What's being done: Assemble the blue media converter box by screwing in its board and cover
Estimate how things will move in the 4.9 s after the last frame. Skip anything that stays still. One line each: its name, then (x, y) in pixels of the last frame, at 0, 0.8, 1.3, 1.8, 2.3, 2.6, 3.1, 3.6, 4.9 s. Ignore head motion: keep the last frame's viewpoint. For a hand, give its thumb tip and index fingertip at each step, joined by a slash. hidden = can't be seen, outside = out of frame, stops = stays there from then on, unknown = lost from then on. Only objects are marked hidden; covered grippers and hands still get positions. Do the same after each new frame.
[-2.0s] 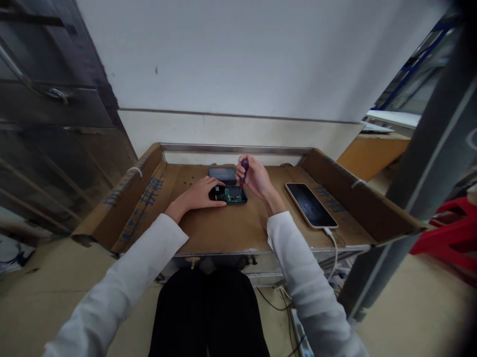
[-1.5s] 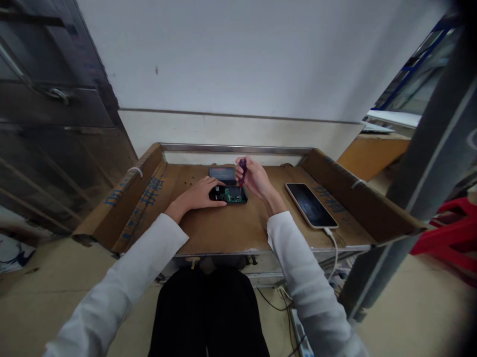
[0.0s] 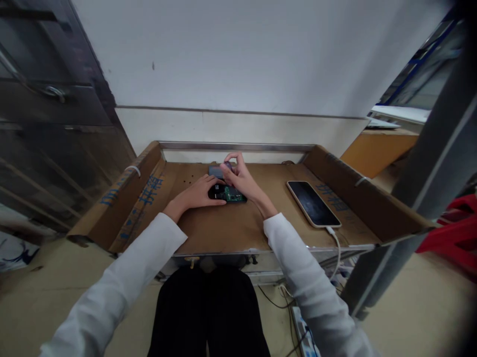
purple and red screwdriver: (232, 171) (240, 176) stops
right hand: (221, 167)/(227, 163) (239, 154)/(242, 158) (237, 155)/(244, 156) (244, 150)/(241, 158) (253, 146)/(241, 158) (243, 153)/(243, 160) (243, 152)/(242, 159) (241, 153)/(243, 158) (247, 149)/(234, 162)

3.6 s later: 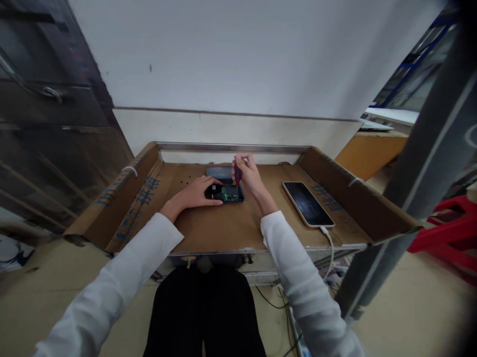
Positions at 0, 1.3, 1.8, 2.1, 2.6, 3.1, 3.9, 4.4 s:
green circuit board: (224, 194) (224, 194) (224, 194) (224, 194) (224, 194) (224, 194) (224, 194) (214, 192)
left hand: (223, 204)/(223, 186) (223, 203)/(224, 186) (223, 203)/(223, 186) (223, 200)/(223, 184) (221, 190)/(220, 189) (188, 176)/(186, 179) (213, 198)/(209, 180) (208, 195)/(203, 182)
right hand: (237, 154)/(239, 159) (243, 150)/(231, 162) (238, 154)/(236, 160) (254, 149)/(250, 156) (241, 156)/(245, 153) (252, 166)/(250, 162) (243, 174)/(241, 175) (239, 177)/(237, 179)

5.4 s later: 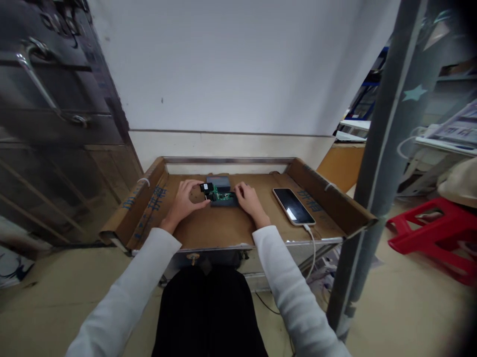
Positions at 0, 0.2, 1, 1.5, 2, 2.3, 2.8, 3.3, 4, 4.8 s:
green circuit board: (214, 192) (215, 191) (217, 197) (221, 186) (218, 182) (212, 181) (213, 185) (217, 185) (215, 186) (222, 191)
left hand: (207, 199)/(203, 185) (209, 200)/(203, 181) (199, 198)/(207, 195) (215, 196)/(209, 183) (212, 187)/(209, 182) unknown
right hand: (236, 189)/(234, 191) (234, 192)/(232, 193) (231, 195)/(231, 191) (236, 188)/(234, 193) (232, 186)/(235, 188) (194, 193)/(198, 191) (230, 188)/(230, 190) (231, 186)/(231, 190) (232, 194)/(235, 188) (233, 189)/(232, 187)

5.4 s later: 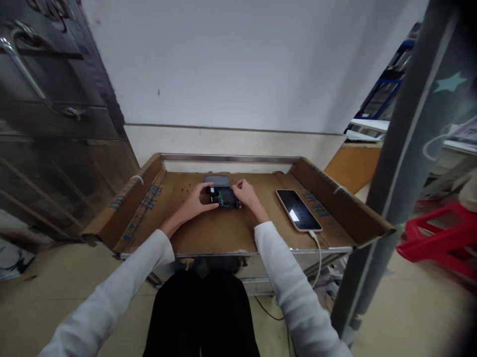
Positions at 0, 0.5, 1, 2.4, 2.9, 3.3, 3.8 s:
left hand: (217, 204)/(214, 185) (218, 202)/(216, 187) (219, 204)/(219, 188) (216, 205)/(218, 190) (213, 209)/(218, 197) (214, 209)/(218, 200) (186, 192)/(186, 193)
right hand: (233, 187)/(234, 187) (229, 190)/(231, 190) (233, 183)/(231, 188) (235, 178)/(238, 184) (232, 185)/(231, 189) (244, 177)/(241, 182) (244, 188)/(252, 186)

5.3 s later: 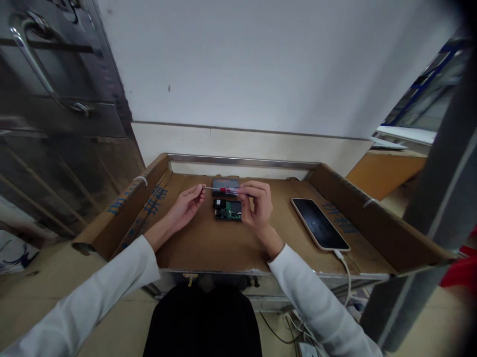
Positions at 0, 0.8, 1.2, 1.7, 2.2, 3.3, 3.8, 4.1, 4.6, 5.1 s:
purple and red screwdriver: (228, 190) (225, 191) (225, 190) (227, 191) (235, 191) (240, 188) (252, 187) (253, 194) (250, 195) (247, 195)
tiny black screw: (204, 186) (203, 187) (203, 186) (207, 188) (210, 192) (212, 194) hidden hidden hidden hidden
left hand: (204, 186)/(204, 187) (203, 186)/(204, 187) (203, 186)/(204, 188) (210, 192)/(207, 195) (211, 192)/(209, 194) (210, 195)/(209, 195) (223, 212)/(223, 195) (223, 223)/(223, 196) (224, 220)/(223, 200) (224, 217)/(223, 201)
right hand: (244, 194)/(240, 191) (239, 196)/(234, 193) (240, 195)/(236, 193) (241, 195)/(236, 194) (252, 191)/(246, 190) (252, 182)/(257, 177) (258, 178)/(257, 171) (254, 186)/(252, 179) (249, 188)/(248, 183) (243, 190)/(239, 186)

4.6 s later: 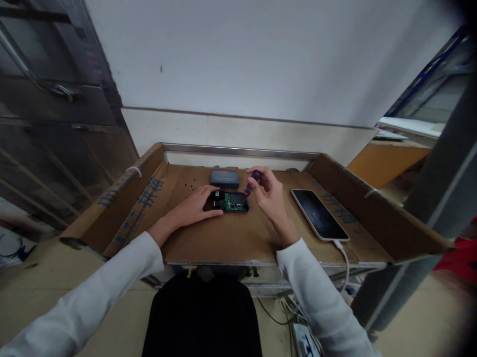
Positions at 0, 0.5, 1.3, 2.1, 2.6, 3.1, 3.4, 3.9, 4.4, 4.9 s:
right hand: (249, 179)/(248, 173) (243, 181)/(238, 176) (244, 178)/(243, 171) (255, 177)/(247, 177) (247, 179)/(244, 175) (252, 175)/(241, 170) (243, 179)/(241, 178) (242, 175)/(248, 181) (242, 180)/(246, 182) (238, 179)/(241, 176)

